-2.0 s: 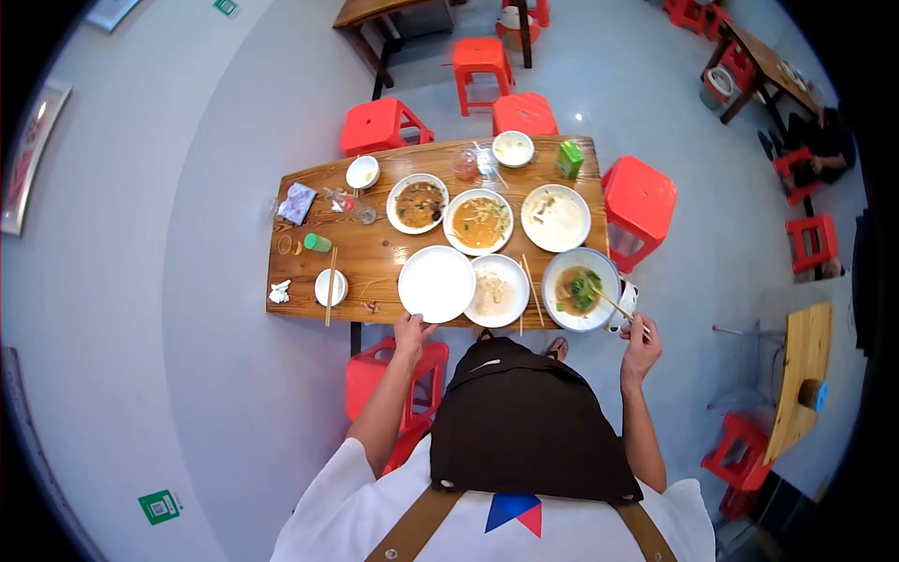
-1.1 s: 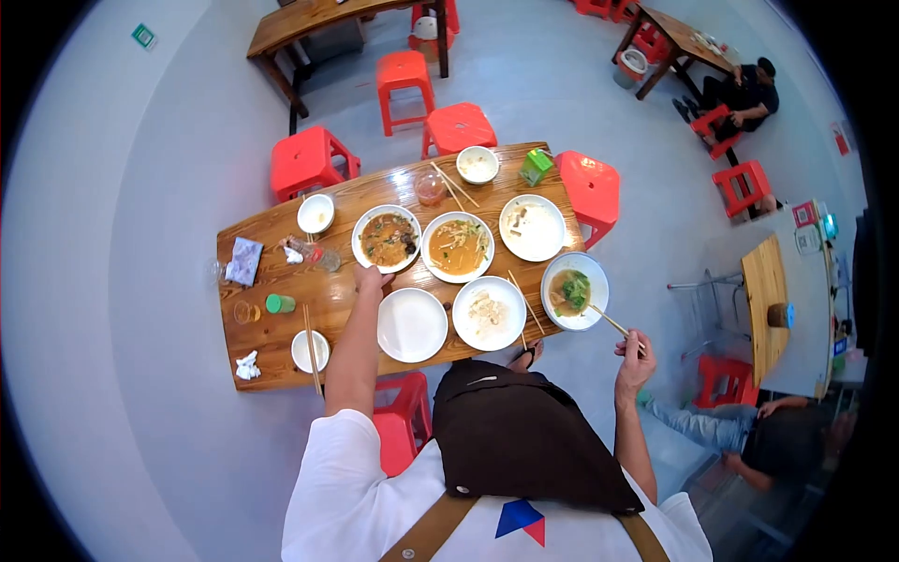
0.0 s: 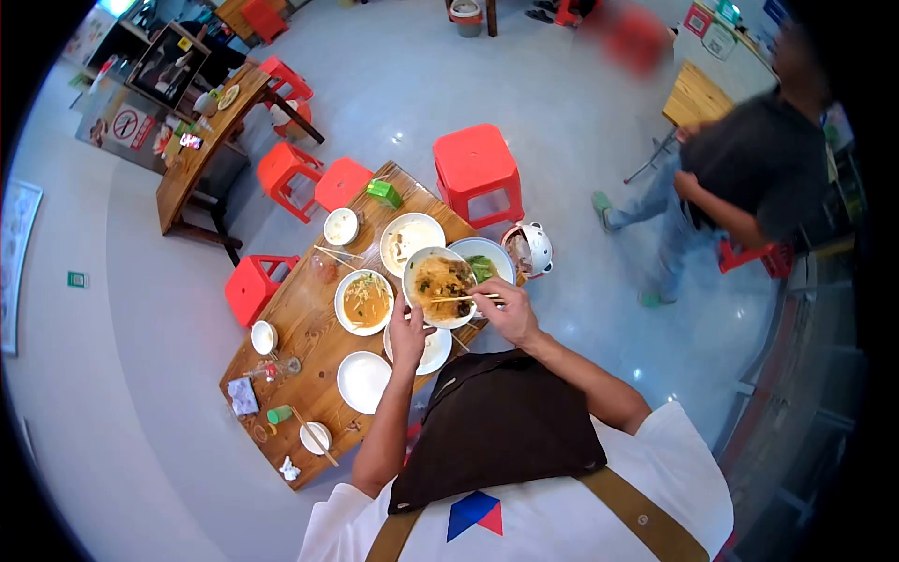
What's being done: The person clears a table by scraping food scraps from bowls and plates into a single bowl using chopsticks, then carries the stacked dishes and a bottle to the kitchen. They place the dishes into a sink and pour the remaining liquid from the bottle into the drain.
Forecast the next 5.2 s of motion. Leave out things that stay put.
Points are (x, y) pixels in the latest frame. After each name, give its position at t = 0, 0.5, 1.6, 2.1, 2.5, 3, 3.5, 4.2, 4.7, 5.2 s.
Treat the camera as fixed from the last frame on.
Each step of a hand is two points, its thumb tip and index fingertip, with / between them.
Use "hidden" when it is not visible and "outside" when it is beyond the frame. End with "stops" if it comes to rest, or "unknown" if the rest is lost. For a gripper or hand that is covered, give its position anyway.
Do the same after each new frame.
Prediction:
white plate with brown sauce: (440, 287) (445, 275) (444, 271) (443, 270) (443, 275) (441, 275) (429, 323) (423, 343) stops
pair of wooden chopsticks: (465, 298) (488, 292) (483, 282) (478, 295) (479, 302) (478, 287) (505, 269) (500, 286) (503, 283) (481, 266)
left hand: (418, 304)/(410, 289) (429, 283)/(418, 266) (439, 268)/(419, 255) (437, 269)/(416, 254) (433, 268)/(412, 253) (423, 276)/(406, 263) (409, 354)/(406, 342) (351, 335)/(349, 338) (339, 333)/(339, 321) (350, 344)/(349, 331)
right hand: (480, 296)/(477, 292) (490, 289)/(487, 287) (488, 283)/(486, 280) (485, 300)/(482, 294) (482, 304)/(478, 301) (491, 293)/(488, 289) (521, 263)/(512, 261) (512, 280)/(504, 280) (519, 272)/(511, 275) (495, 258)/(485, 260)

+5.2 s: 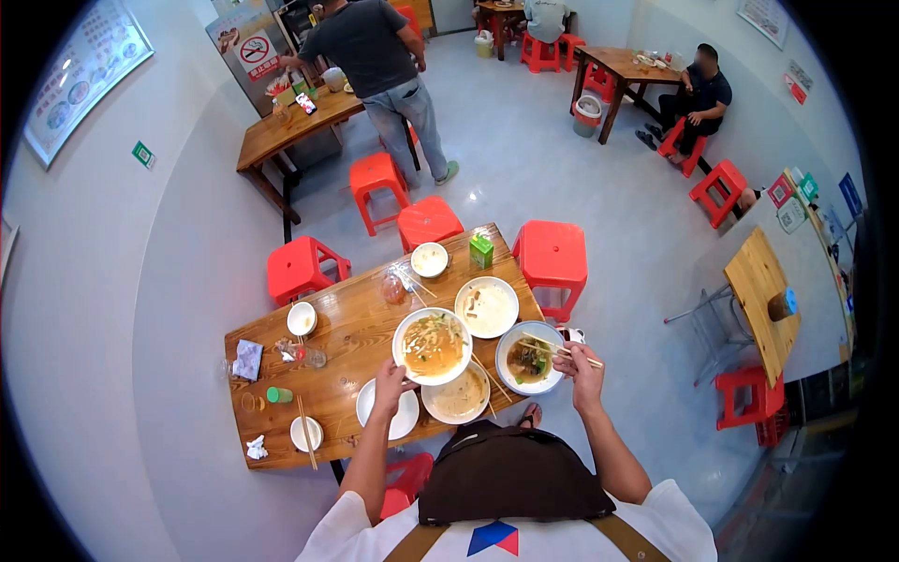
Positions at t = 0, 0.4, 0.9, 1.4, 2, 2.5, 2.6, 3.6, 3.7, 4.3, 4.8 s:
white plate with orange sauce: (433, 346) (493, 346) (515, 357) (512, 358) (509, 354) (505, 354) (507, 353) (510, 348) stops
pair of wooden chopsticks: (562, 350) (551, 356) (550, 354) (548, 345) (533, 348) (541, 335) (543, 336) (556, 351) (550, 348) (557, 355) (550, 361)
left hand: (405, 368)/(407, 356) (462, 362)/(467, 352) (486, 367)/(490, 356) (485, 366)/(489, 356) (484, 363)/(485, 350) (482, 360)/(482, 346) (483, 358)/(483, 344) (492, 355)/(487, 336) (492, 354)/(488, 336) (494, 354)/(489, 333) (499, 349)/(496, 329)
right hand: (577, 348)/(566, 346) (562, 352)/(553, 351) (557, 351)/(550, 350) (559, 341)/(551, 341) (547, 345)/(538, 346) (552, 335)/(544, 334) (559, 335)/(550, 334) (570, 348)/(561, 348) (567, 344)/(556, 344) (573, 348)/(562, 351) (558, 356)/(550, 358)

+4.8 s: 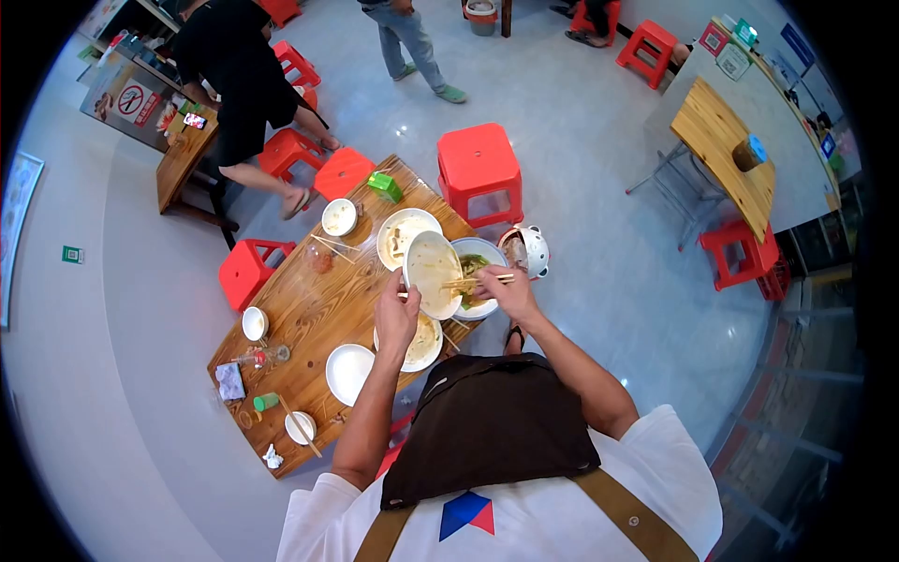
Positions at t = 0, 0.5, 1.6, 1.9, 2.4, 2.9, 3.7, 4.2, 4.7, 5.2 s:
white plate with orange sauce: (433, 275) (432, 272) (430, 275) (430, 280) (427, 286) (401, 341) (410, 346) stops
white plate with pale sauce: (406, 235) (406, 235) (406, 235) (406, 235) (406, 235) (406, 235) (406, 235) (388, 252) (434, 289) (443, 295)
pair of wooden chopsticks: (478, 281) (480, 279) (479, 281) (480, 268) (486, 276) (506, 287) (499, 288) (521, 285) (467, 281) (492, 270)
left hand: (412, 288)/(405, 268) (415, 288)/(408, 268) (413, 287)/(405, 270) (413, 289)/(406, 272) (405, 297)/(400, 280) (387, 371)/(386, 360) (386, 282)/(389, 285) (374, 277)/(373, 265) (399, 300)/(406, 291) (417, 295)/(415, 289)
right hand: (483, 274)/(478, 277) (483, 271)/(480, 274) (482, 278)/(478, 278) (483, 264)/(477, 264) (492, 270)/(487, 269) (513, 280)/(508, 279) (507, 281)/(501, 282) (533, 280)/(522, 280) (472, 272)/(465, 273) (499, 264)/(492, 265)

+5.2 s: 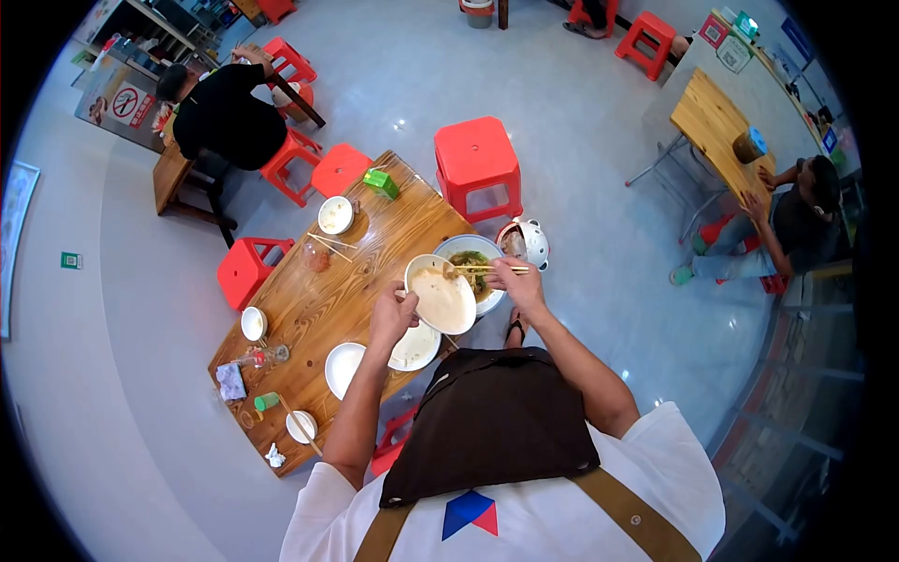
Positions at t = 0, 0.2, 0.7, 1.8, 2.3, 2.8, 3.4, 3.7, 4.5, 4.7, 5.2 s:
empty white plate: (346, 370) (346, 370) (346, 370) (350, 377) (397, 341) stops
white plate with pale sauce: (440, 294) (442, 293) (412, 310) (410, 332) hidden hidden hidden hidden hidden hidden hidden
pair of wooden chopsticks: (489, 268) (478, 273) (486, 268) (478, 278) (484, 281) (492, 286) (467, 289) (456, 292) (443, 292) (422, 296) (445, 296)
pair of wooden chopsticks: (299, 424) (299, 424) (299, 424) (299, 424) (299, 424) (299, 424) (307, 401) (336, 361) (367, 377) stops
small white bowl: (301, 426) (301, 426) (301, 426) (301, 426) (301, 426) (301, 426) (301, 426) (301, 426) (303, 410) (333, 374) (427, 304)
left hand: (414, 295)/(411, 288) (417, 291)/(411, 288) (378, 323)/(382, 313) (363, 404)/(370, 405) (382, 368)/(390, 375) (333, 373)/(346, 374) (315, 404)/(316, 408) (347, 379)/(344, 383) (307, 424)/(306, 420) (335, 389)/(332, 378) (419, 325)/(409, 313)
right hand: (497, 262)/(490, 263) (481, 268)/(476, 268) (493, 265)/(487, 263) (477, 269)/(475, 271) (488, 273)/(485, 276) (500, 277)/(496, 278) (465, 277)/(463, 278) (457, 284)/(456, 284) (447, 285)/(447, 284) (430, 287)/(426, 289) (449, 286)/(445, 286)

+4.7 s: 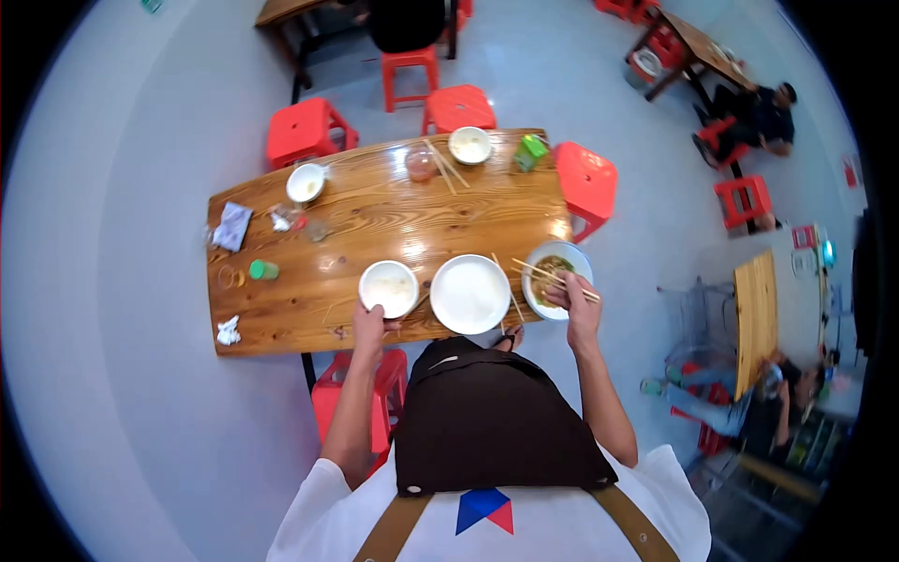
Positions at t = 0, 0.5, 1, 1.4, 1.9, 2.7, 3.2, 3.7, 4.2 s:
pair of wooden chopsticks: (555, 278) (570, 290) (637, 292) (601, 288) (602, 282) (623, 294) (584, 293) (565, 258) (478, 204)
small white bowl: (389, 289) (534, 284) (557, 271) (537, 274) (528, 277) (479, 302) stops
small white bowl: (306, 183) (306, 183) (306, 183) (306, 183) (306, 183) (306, 183) (306, 183) (305, 185) (409, 231)
left hand: (382, 307)/(381, 293) (521, 298)/(509, 281) (551, 282)/(535, 269) (534, 289)/(520, 272) (525, 290)/(510, 275) (473, 319)/(471, 304) (395, 255)/(400, 267) (312, 190)/(321, 187) (397, 249)/(405, 250)
right hand: (572, 277)/(560, 274) (582, 286)/(572, 283) (646, 293)/(635, 289) (609, 286)/(604, 287) (608, 277)/(603, 277) (634, 291)/(621, 289) (594, 291)/(583, 288) (601, 253)/(580, 251) (469, 156)/(467, 163)

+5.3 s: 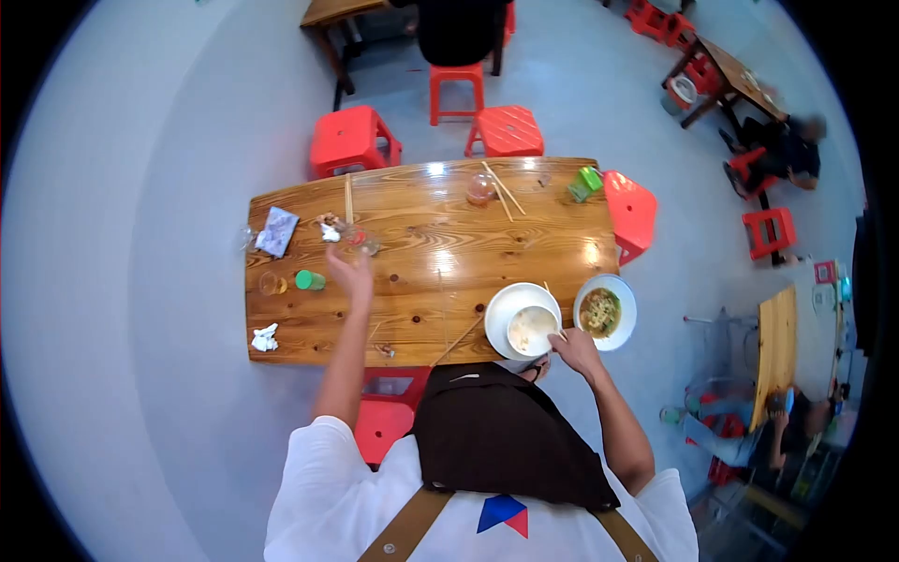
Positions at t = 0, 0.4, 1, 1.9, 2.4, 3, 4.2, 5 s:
pair of wooden chopsticks: (559, 334) (633, 324) hidden hidden hidden hidden hidden hidden
glass bottle with red label: (360, 239) (360, 239) (360, 239) (531, 238) (708, 459) (705, 517) (736, 525) (722, 472)
left hand: (363, 248)/(329, 245) (361, 225)/(347, 222) (389, 279)/(365, 273) (559, 256)/(548, 230) (713, 480)/(722, 472) (712, 531)/(717, 529) (743, 516)/(743, 510) (711, 516)/(707, 515)
right hand: (550, 337)/(559, 347) (655, 302)/(638, 302) (528, 255)/(530, 250) (676, 393)/(679, 386) (699, 491)/(703, 485) (709, 526)/(714, 527) (745, 529)/(741, 529) (730, 471)/(729, 470)

